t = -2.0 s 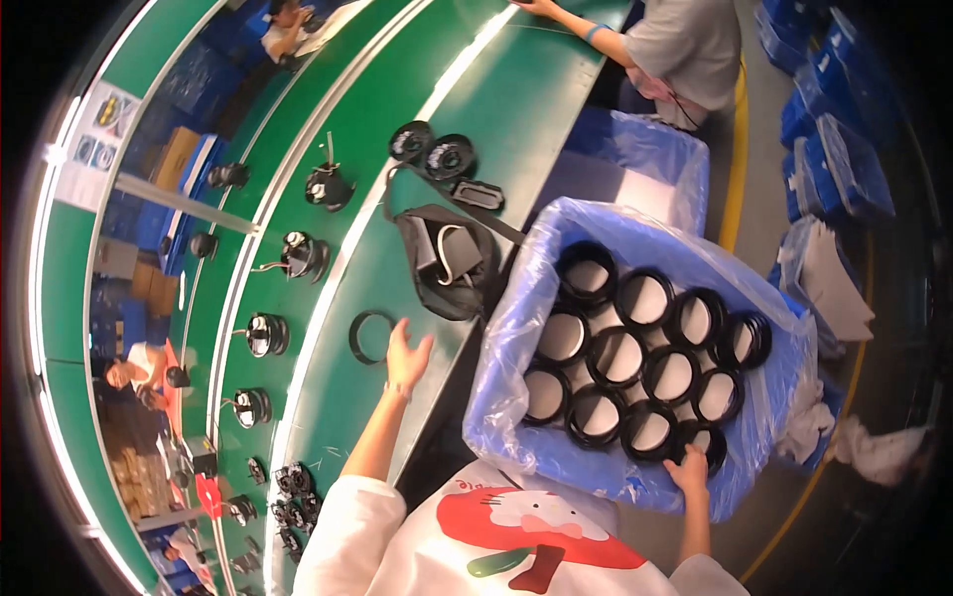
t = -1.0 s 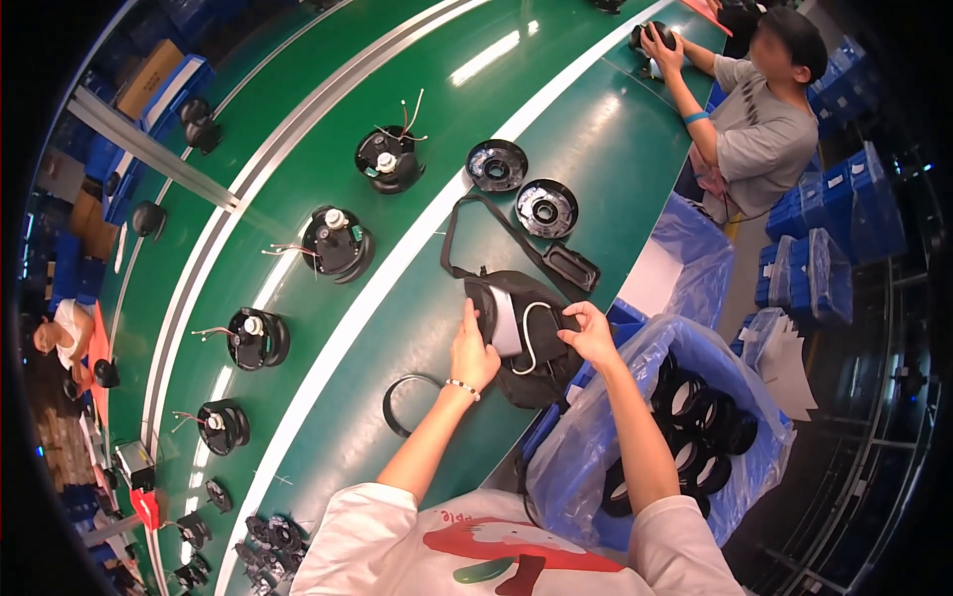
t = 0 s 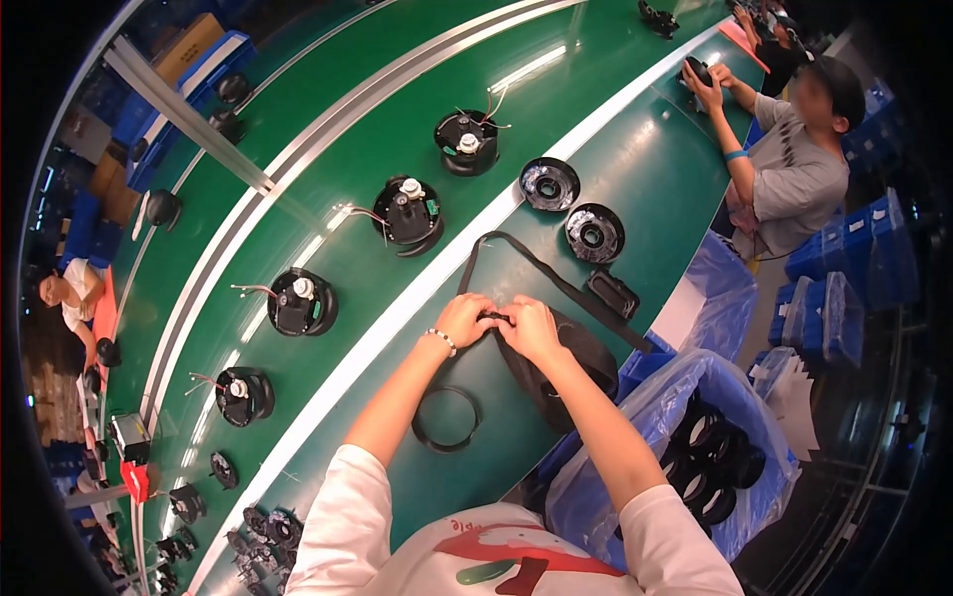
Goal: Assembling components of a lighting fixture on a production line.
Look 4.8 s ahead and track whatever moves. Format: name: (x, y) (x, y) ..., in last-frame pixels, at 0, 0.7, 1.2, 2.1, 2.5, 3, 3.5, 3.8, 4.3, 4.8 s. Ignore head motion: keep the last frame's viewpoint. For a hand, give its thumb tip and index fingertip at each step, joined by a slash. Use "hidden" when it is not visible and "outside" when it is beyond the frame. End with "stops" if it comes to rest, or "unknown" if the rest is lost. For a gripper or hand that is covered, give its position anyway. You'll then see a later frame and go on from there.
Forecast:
black shoulder bag: (557, 362) (554, 368) (522, 368) (525, 376) (533, 390) (539, 406) (539, 406) (539, 406) (539, 406) (518, 408)
single black plastic ring: (445, 419) (445, 419) (445, 419) (445, 419) (445, 419) (469, 440) (391, 381) (435, 434) (410, 443) (410, 443)
left hand: (495, 322)/(491, 310) (489, 325)/(486, 306) (471, 319)/(482, 298) (552, 414)/(555, 408) (501, 418)/(503, 397) (482, 468)/(473, 429) (420, 409)/(389, 387) (496, 435)/(484, 413) (581, 512)/(614, 496) (506, 423)/(518, 415)
right hand: (499, 322)/(504, 311) (529, 350)/(531, 349) (568, 425)/(566, 423) (590, 447)/(587, 441) (571, 465)/(573, 453) (581, 513)/(583, 503) (652, 546)/(664, 539) (642, 560)/(654, 555) (642, 572)/(661, 558) (638, 561)/(651, 551)

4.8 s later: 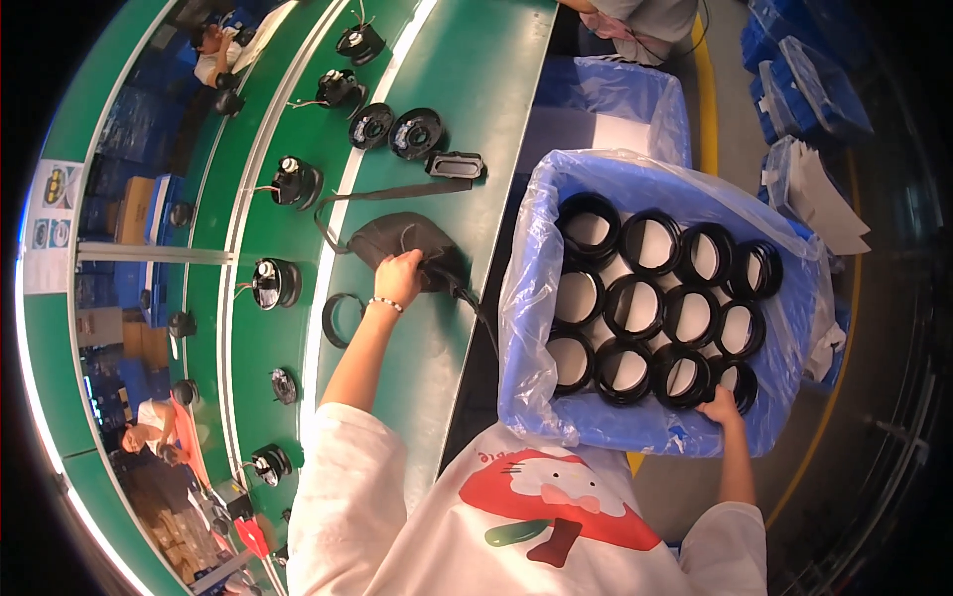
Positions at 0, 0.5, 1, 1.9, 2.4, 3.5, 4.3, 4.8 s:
black shoulder bag: (408, 250) (422, 277) stops
stack of black rings: (681, 375) (681, 375) (672, 373) (629, 386) (304, 349) (328, 324) (314, 332) (314, 332)
stack of black rings: (728, 386) (721, 382) (723, 387) (766, 346) (410, 354) (417, 328) (384, 327) (379, 330)
left hand: (414, 272)/(417, 259) (416, 273)/(416, 255) (667, 413)/(672, 384) (626, 439)/(632, 389) (312, 370)/(313, 359) (346, 338)/(338, 341) (382, 344)/(392, 351) (361, 355)/(387, 360)
right hand: (694, 405)/(709, 388) (681, 407)/(695, 395) (690, 417)/(701, 407) (771, 384)/(793, 341) (446, 361)/(432, 341) (424, 324)/(427, 311) (424, 340)/(431, 314) (447, 372)/(451, 330)

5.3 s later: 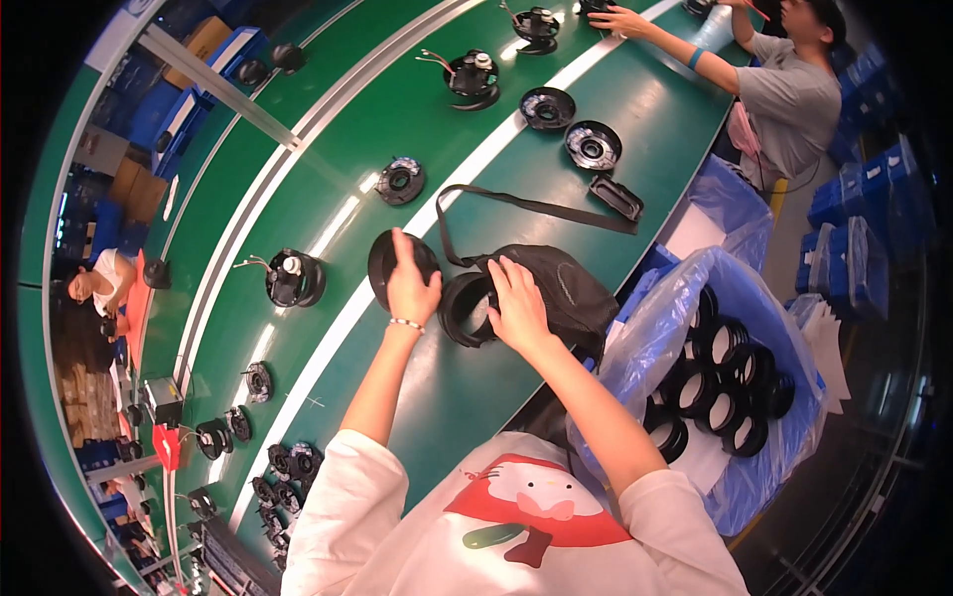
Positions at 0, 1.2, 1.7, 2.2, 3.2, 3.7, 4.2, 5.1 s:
black shoulder bag: (563, 295) (529, 249) (535, 268) stops
stack of black rings: hidden hidden hidden (725, 414) (715, 414) (542, 416) (436, 442) (378, 337)
stack of black rings: hidden hidden hidden (753, 438) (751, 445) (677, 428) (538, 380) (539, 364)
left hand: (435, 276)/(394, 231) (382, 290)/(358, 278) (386, 270)/(372, 277) (643, 336)/(652, 274) (717, 457)/(715, 431) (527, 440)/(526, 408) (405, 438)/(421, 426) (372, 345)/(364, 339)
right hand: (493, 311)/(496, 264) (535, 292)/(556, 230) (587, 344)/(625, 309) (727, 453)/(753, 444) (731, 454)/(741, 454) (696, 451)/(699, 433) (561, 391)/(558, 376) (545, 370)/(577, 355)

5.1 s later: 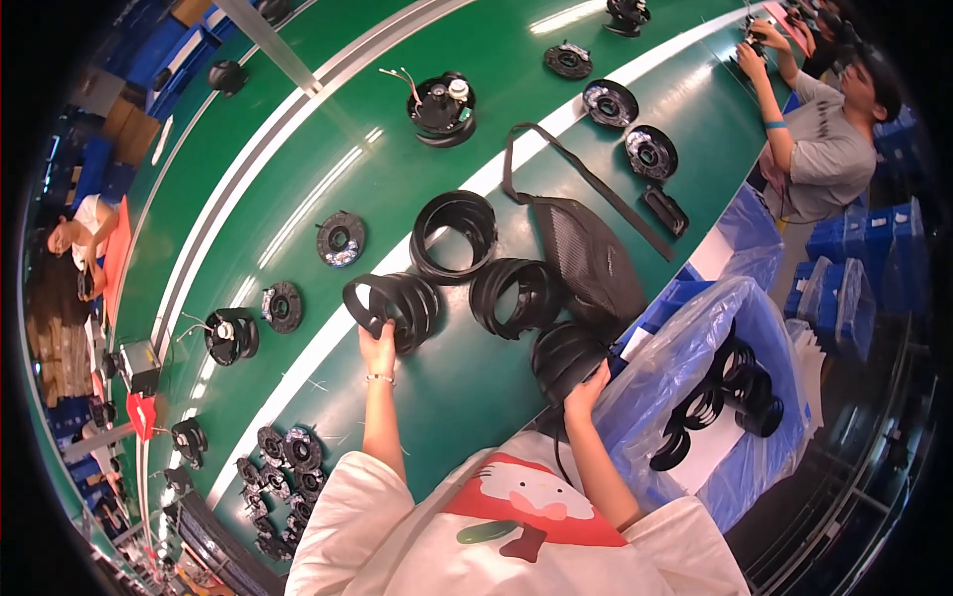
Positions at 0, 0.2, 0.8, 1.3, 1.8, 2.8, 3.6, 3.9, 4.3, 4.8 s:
black disc with circuit board: (567, 60) (567, 60) (567, 60) (567, 60) (567, 60) (612, 14) (437, 264) (347, 434) (348, 412) (295, 400)
black disc with circuit board: (341, 238) (341, 238) (341, 238) (341, 238) (341, 238) (341, 238) (363, 183) (351, 457) (341, 466) (334, 454)
black disc with circuit board: (281, 305) (281, 305) (281, 305) (281, 305) (314, 252) (326, 193) (327, 175) (316, 464) (317, 487) (375, 491)
left hand: (391, 320)/(380, 311) (398, 325)/(380, 319) (351, 326)/(302, 316) (277, 291)/(270, 297) (314, 273)/(314, 278) (327, 252)/(329, 245) (352, 183)/(361, 189) (344, 460)/(353, 456) (344, 486)/(347, 482) (397, 491)/(406, 482)
right hand: (572, 365)/(605, 353) (574, 373)/(603, 357) (603, 455)/(611, 436) (668, 448)/(676, 434) (635, 92)/(638, 82) (631, 33)/(638, 34) (491, 189)/(498, 195) (379, 448)/(371, 449) (378, 426)/(374, 429) (349, 444)/(316, 441)

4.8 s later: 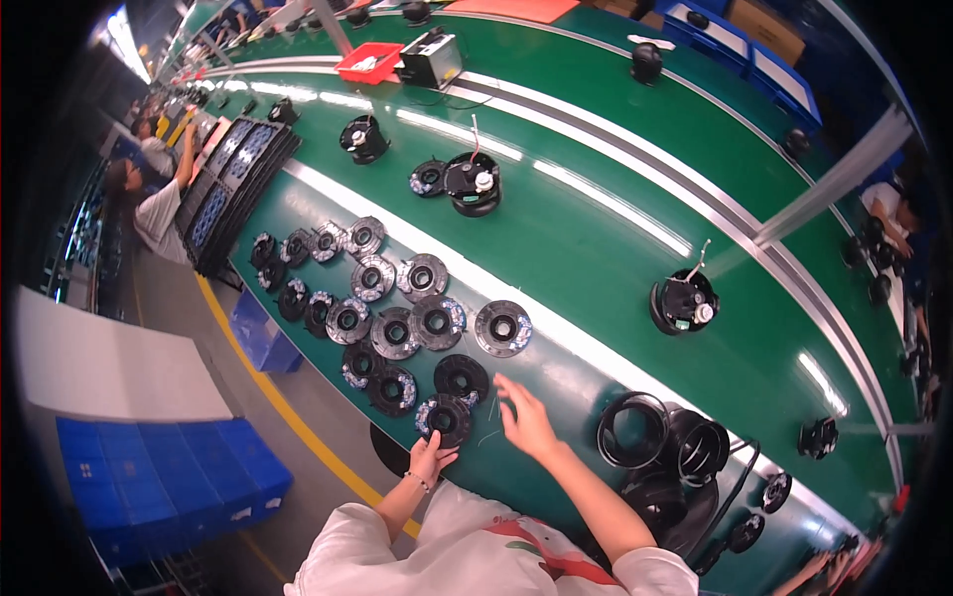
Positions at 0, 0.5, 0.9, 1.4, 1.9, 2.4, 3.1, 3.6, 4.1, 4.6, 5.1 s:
stack of black rings: outside outside outside outside outside outside (591, 479) (586, 466) stops
stack of black rings: outside outside outside outside outside outside (552, 534) (555, 520) stops
single black plastic ring: hidden hidden hidden hidden hidden hidden (743, 439) (743, 439) (743, 439) (712, 405) (694, 541)
left hand: (436, 431)/(445, 434) (422, 417)/(434, 439) (599, 502)/(580, 509) outside outside outside (576, 456)/(594, 460) (577, 446)/(590, 423) (613, 391)/(640, 372) (694, 379)/(703, 377) (608, 402)/(638, 378)
right hand: (505, 407)/(501, 376) (556, 516)/(570, 499) outside outside outside outside (539, 543)/(551, 528) (549, 519)/(559, 521) (542, 524)/(564, 537) (540, 574)/(578, 581) (559, 564)/(617, 562)

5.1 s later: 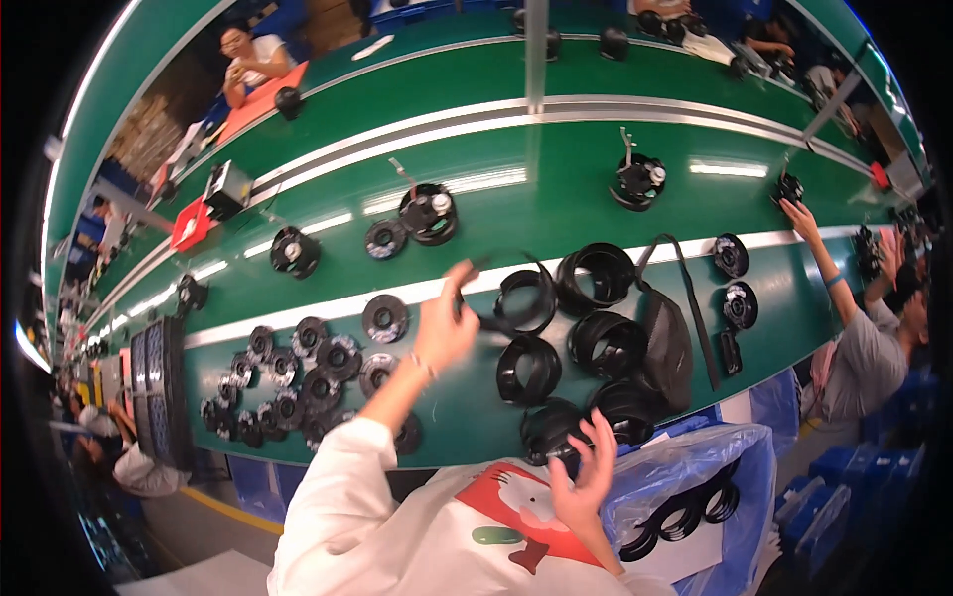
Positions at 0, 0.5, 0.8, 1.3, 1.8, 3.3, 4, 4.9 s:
black disc with circuit board: (386, 238) (386, 238) (386, 238) (413, 250) (410, 339) (393, 355) (400, 360) (452, 330)
single black plastic ring: (499, 292) (438, 435) (443, 344) (428, 312) (366, 325) (379, 343) (393, 352) (452, 330)
left hand: (466, 304)/(469, 267) (480, 466)/(453, 418) (405, 253)/(408, 243) (406, 251)/(402, 238) (348, 349)/(400, 330) (344, 361)/(385, 330) (356, 356)/(398, 327) (411, 317)/(405, 308)
right hand: (555, 463)/(603, 420) (455, 466)/(530, 369) (471, 402)/(520, 334) (451, 358)/(492, 317) (392, 376)/(445, 300) (372, 393)/(424, 321) (376, 389)/(410, 312) (531, 358)/(546, 348)

